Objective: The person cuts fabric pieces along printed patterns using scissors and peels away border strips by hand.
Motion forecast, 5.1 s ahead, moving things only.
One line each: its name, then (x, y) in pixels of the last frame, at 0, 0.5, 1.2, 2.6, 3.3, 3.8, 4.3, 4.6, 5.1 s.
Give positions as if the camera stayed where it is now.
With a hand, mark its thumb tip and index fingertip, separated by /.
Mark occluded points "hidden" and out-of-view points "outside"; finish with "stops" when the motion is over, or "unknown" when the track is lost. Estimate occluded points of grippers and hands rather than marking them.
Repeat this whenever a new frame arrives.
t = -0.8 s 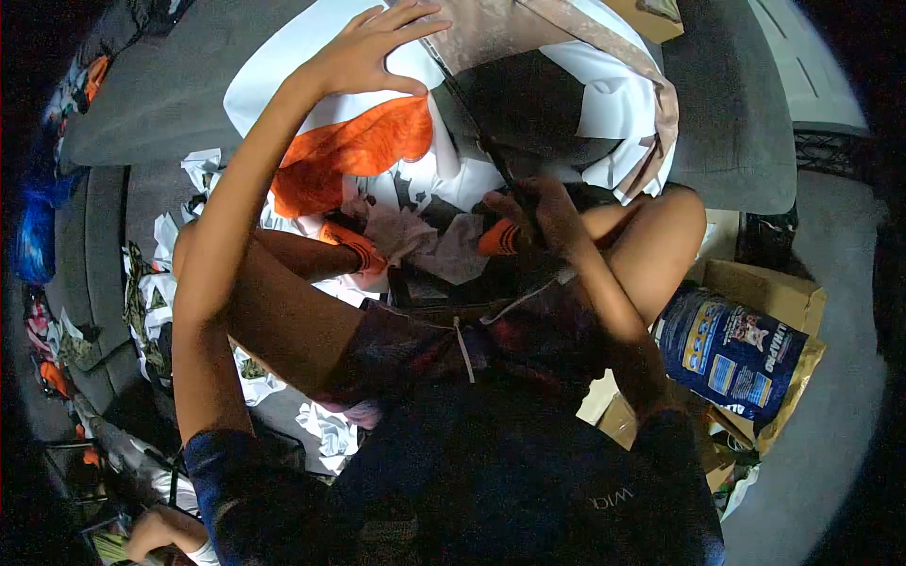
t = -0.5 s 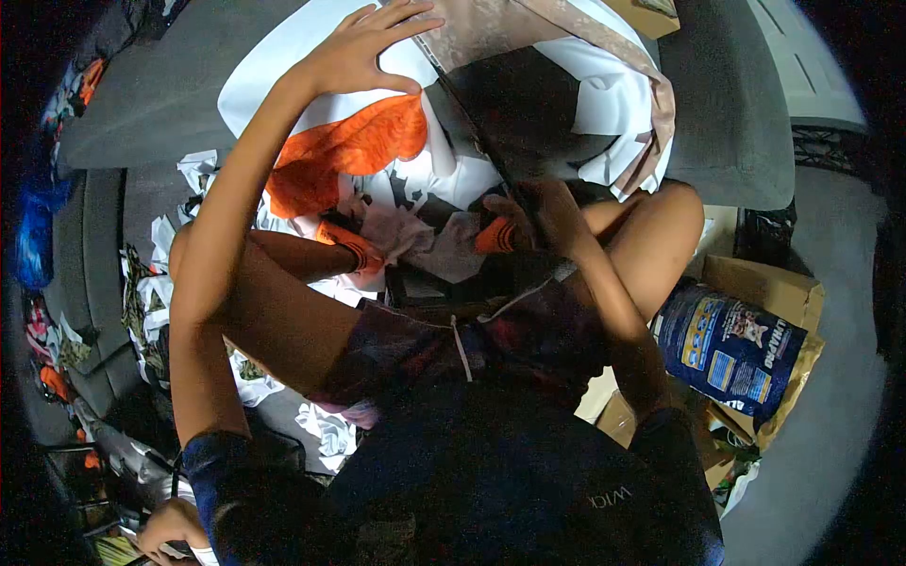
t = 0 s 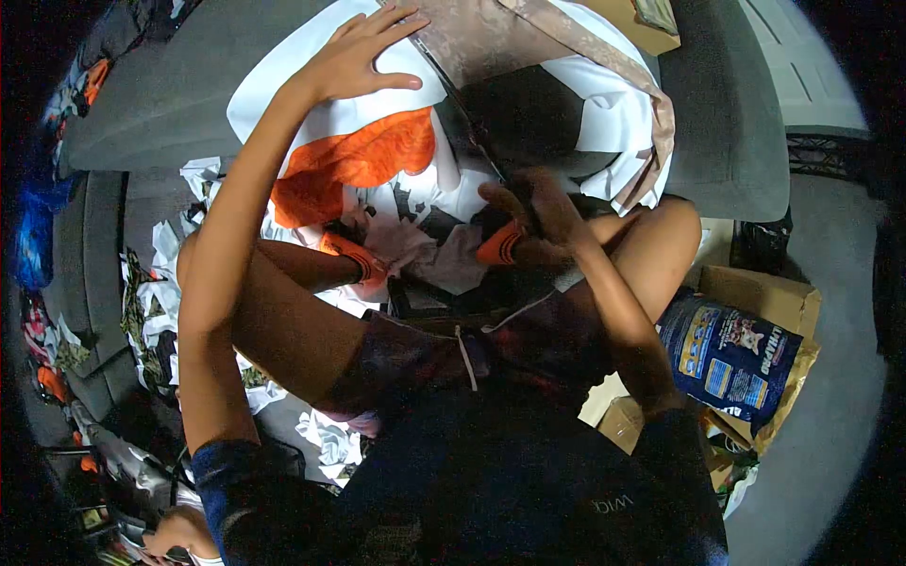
large black scissors: (477, 134) (477, 133) (478, 134) (464, 109) (469, 118) (453, 94) (451, 95) (459, 106) (436, 76)
right hand: (492, 194)/(497, 201) (486, 191)/(508, 204) (483, 191)/(517, 206) (472, 162)/(507, 189) (486, 172)/(523, 204) (460, 133)/(495, 167) (464, 135)/(496, 165) (468, 147)/(503, 176) (440, 107)/(479, 139)

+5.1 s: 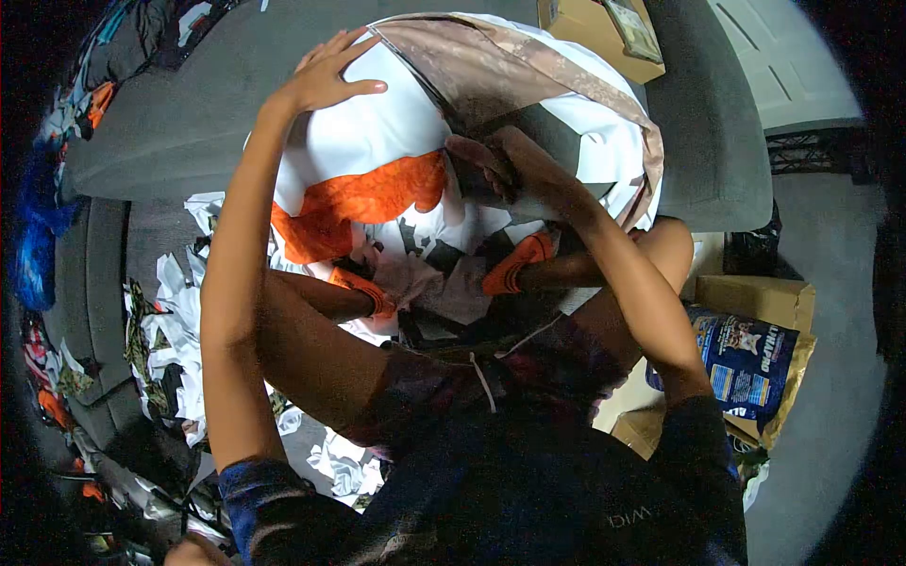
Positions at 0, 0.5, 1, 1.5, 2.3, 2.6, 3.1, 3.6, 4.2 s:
large black scissors: (456, 123) (456, 123) (460, 132) (446, 105) (447, 104) (439, 92) (442, 97) (425, 76) (426, 74)
left hand: (379, 90)/(375, 41) (378, 90)/(374, 41) (378, 87)/(358, 34) unknown
right hand: (461, 153)/(494, 181) (454, 156)/(493, 181) (479, 172)/(487, 192) (441, 144)/(471, 151) (455, 148)/(441, 127) (432, 132)/(461, 131) (436, 136)/(466, 138) (418, 117)/(456, 120) (421, 116)/(438, 104)

